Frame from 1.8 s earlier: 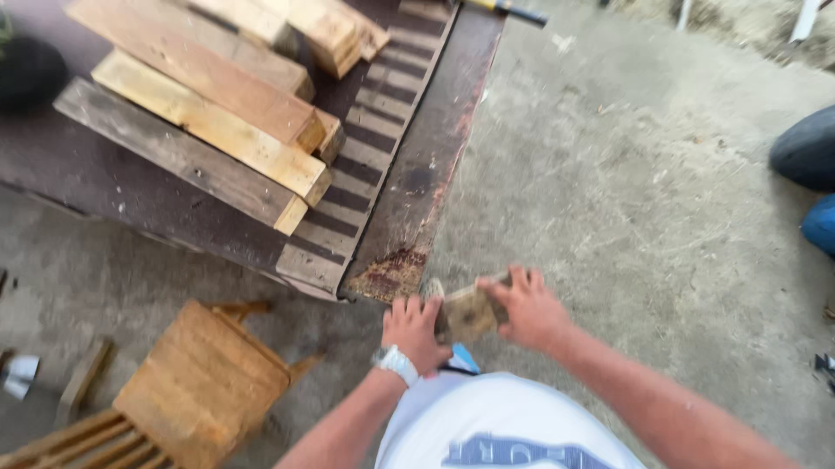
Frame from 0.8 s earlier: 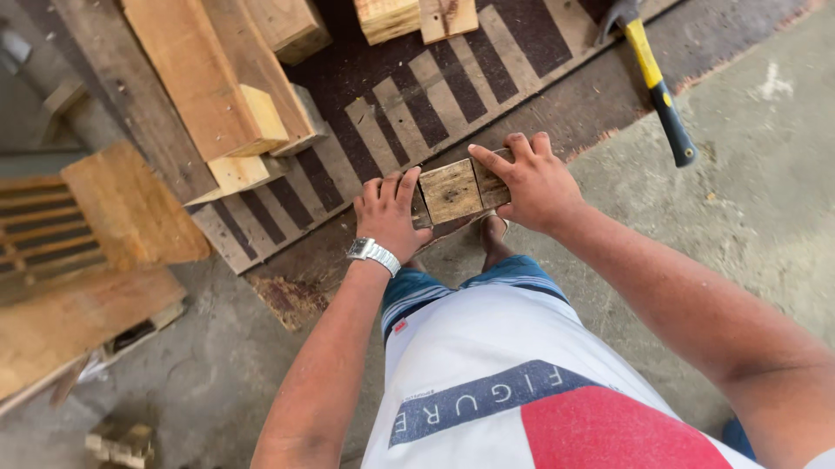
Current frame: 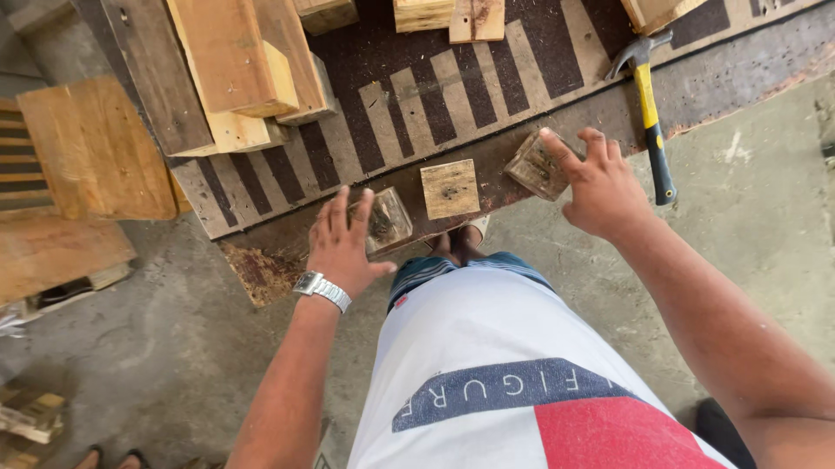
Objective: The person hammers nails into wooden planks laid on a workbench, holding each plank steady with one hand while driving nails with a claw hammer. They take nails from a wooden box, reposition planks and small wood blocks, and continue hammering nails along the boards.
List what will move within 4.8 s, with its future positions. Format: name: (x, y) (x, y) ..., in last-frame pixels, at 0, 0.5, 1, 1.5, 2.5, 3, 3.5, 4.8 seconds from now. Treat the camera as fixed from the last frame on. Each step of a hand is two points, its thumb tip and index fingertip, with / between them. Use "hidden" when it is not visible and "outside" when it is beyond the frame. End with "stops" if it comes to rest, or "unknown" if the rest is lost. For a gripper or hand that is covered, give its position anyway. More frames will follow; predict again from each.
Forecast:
weathered grey-brown wood block: (385, 219) (366, 234) (362, 231) (358, 230) (358, 218) stops
pale square wood block: (450, 189) (450, 189) (450, 189) (450, 189) (449, 189) (465, 193) (470, 202) (470, 202)
dark brown wood block: (540, 165) (554, 161) (552, 168) (552, 168) (549, 158) (559, 153) (573, 137) (573, 137)
long light wooden plank: (478, 20) (478, 20) (478, 20) (478, 20) (478, 20) (478, 20) (478, 20) (428, 78)
left hand: (395, 259)/(361, 184) (366, 268)/(351, 202) (385, 249)/(321, 201) (366, 263)/(330, 207) (453, 220)/(439, 151) (482, 225)/(455, 160) (520, 70)/(469, 27) (381, 271)/(398, 228)
right hand: (564, 206)/(541, 131) (542, 202)/(563, 115) (560, 204)/(539, 136) (577, 197)/(544, 132) (585, 188)/(553, 123) (603, 180)/(562, 118) (661, 168)/(645, 100) (652, 165)/(662, 153)

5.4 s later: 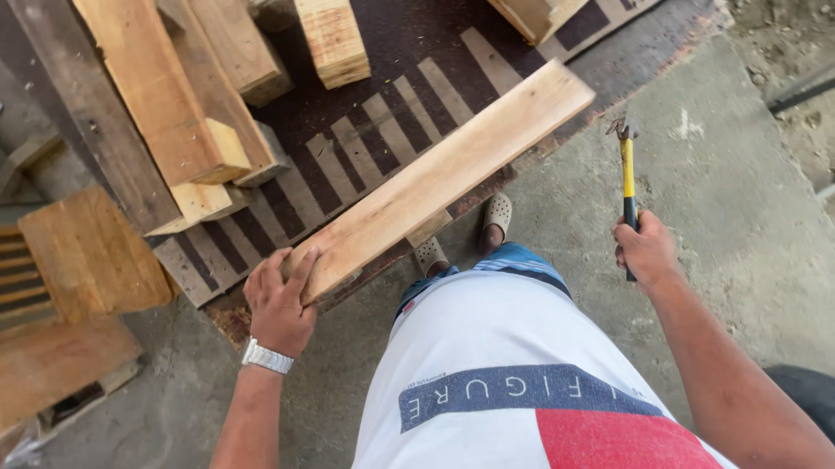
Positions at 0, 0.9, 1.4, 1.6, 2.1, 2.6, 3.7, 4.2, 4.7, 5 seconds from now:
long light wooden plank: (441, 179) (413, 217) (468, 176) (502, 149) (518, 136) (515, 136) (653, 40) stops
yellow and black claw hammer: (629, 193) (606, 193) (618, 169) (630, 174) (624, 121) (614, 123) (600, 149) (608, 143) (596, 136) (588, 136)
left hand: (306, 303)/(313, 251) (521, 214)/(511, 133) (527, 170)/(509, 102) (542, 155)/(521, 83) (541, 160)/(516, 85) (543, 160)/(512, 88) outside outside outside outside
right hand: (615, 228)/(619, 227) (607, 234)/(612, 227) (633, 209)/(637, 202) (653, 203)/(653, 193) (654, 149)/(654, 139) (646, 151)/(644, 142) (634, 179)/(641, 169) (646, 175)/(638, 164) (629, 173)/(627, 160) (618, 173)/(619, 161)

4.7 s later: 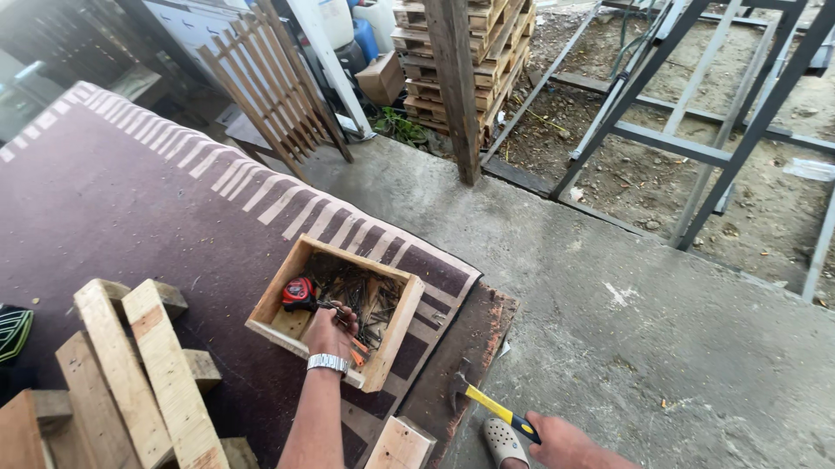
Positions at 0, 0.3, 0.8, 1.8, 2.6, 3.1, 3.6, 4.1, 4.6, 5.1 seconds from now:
long light wooden plank: (398, 448) (398, 448) (398, 448) (398, 448) (398, 448) (398, 448) (398, 448) (398, 448) (398, 448) outside
yellow and black claw hammer: (497, 409) (496, 405) (491, 403) (493, 396) (495, 386) (496, 380) (498, 387) (499, 389) (498, 393) (507, 454)
handful of dark nails: (342, 318) (340, 332) (342, 341) hidden hidden outside outside outside outside (412, 456)
left hand: (331, 308)/(338, 306) (333, 318)/(342, 313) (337, 323)/(342, 321) (86, 310)/(95, 298) (170, 434)/(182, 421) outside outside outside outside (423, 451)/(416, 445)
right hand: (534, 450)/(528, 432) (531, 444)/(529, 427) (527, 439)/(528, 422) (529, 424)/(528, 408) unknown

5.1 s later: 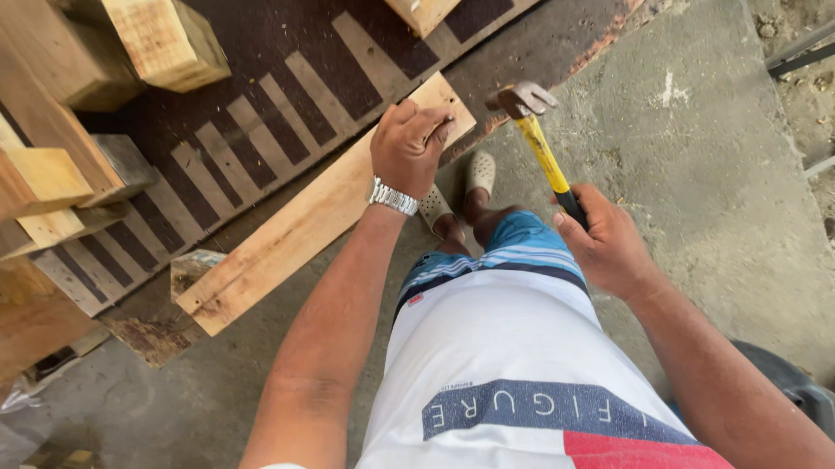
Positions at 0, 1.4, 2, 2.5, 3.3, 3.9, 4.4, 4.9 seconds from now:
long light wooden plank: (326, 206) (358, 180) (358, 180) (358, 180) (358, 180) (337, 201) (350, 195) (345, 193)
yellow and black claw hammer: (551, 169) (544, 170) (542, 183) (546, 178) (562, 174) (554, 183) (552, 172) (539, 143)
handful of dark nails: (437, 128) (388, 120) (397, 200) (407, 220) (396, 214) hidden hidden hidden
left hand: (453, 128)/(448, 117) (412, 144)/(389, 74) (389, 208)/(393, 163) (409, 211)/(420, 182) (393, 184)/(406, 188) (447, 168)/(393, 92) (437, 167)/(399, 98) (430, 167)/(397, 98)
right hand: (559, 217)/(560, 202) (544, 219)/(551, 220) (545, 226)/(546, 231) (546, 221)/(546, 228) (560, 215)/(562, 219) (556, 219)/(563, 234) (565, 210)/(575, 226) (552, 174)/(548, 193)

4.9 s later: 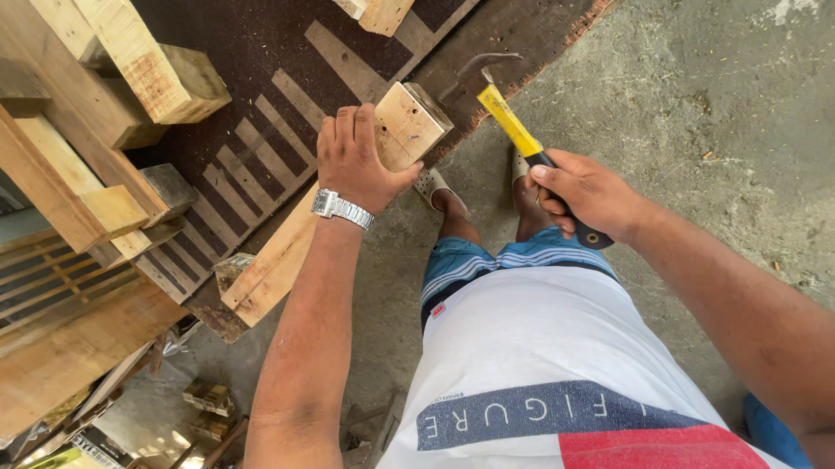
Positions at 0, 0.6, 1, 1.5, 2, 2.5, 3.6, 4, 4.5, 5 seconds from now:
long light wooden plank: (326, 208) (327, 207) (327, 205) (328, 205) (328, 207) (329, 206) (328, 207) (318, 216) (310, 226) (311, 230)
yellow and black claw hammer: (522, 138) (515, 141) (513, 141) (521, 140) (519, 141) (513, 146) (516, 153) (521, 161) (506, 178) (587, 234)
right hand: (536, 173)/(536, 192) (531, 169)/(522, 189) (531, 168)/(525, 189) (536, 169)/(529, 191) (534, 169)/(526, 188) (530, 166)/(524, 186) (536, 182)/(529, 201) (532, 206)/(543, 215) (511, 215)/(532, 214) (513, 266)/(524, 258)

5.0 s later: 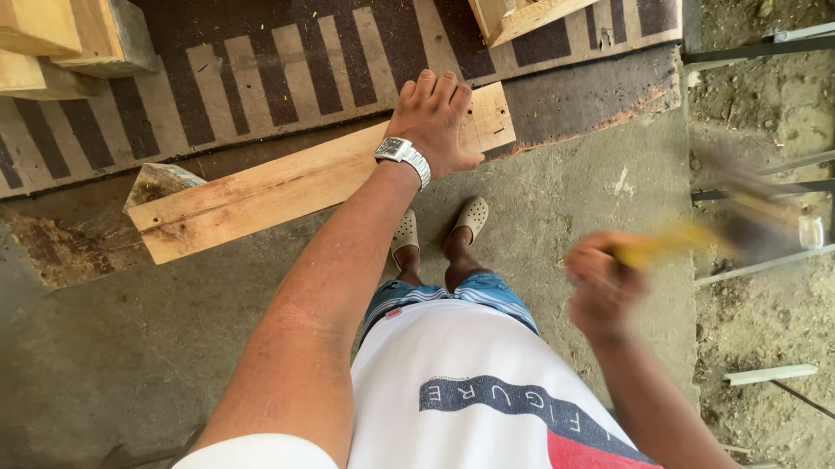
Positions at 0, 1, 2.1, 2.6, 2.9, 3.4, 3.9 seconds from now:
long light wooden plank: (326, 173) (323, 175) (327, 173) (326, 174) (326, 175) (327, 174) (344, 174)
yellow and black claw hammer: (685, 237) (539, 205) (608, 197) (695, 270) (574, 183) (577, 202) (583, 219)
left hand: (474, 166)/(461, 92) (474, 165)/(462, 91) (478, 163)/(464, 88) (474, 165)/(461, 92) (479, 164)/(469, 83) (476, 164)/(462, 90) (481, 121)/(463, 81)
right hand: (600, 253)/(600, 252) (539, 241)/(548, 247) (565, 234)/(572, 237) (586, 244)/(583, 242) (552, 231)/(562, 233) (550, 229)/(560, 231) (563, 247)/(565, 255)

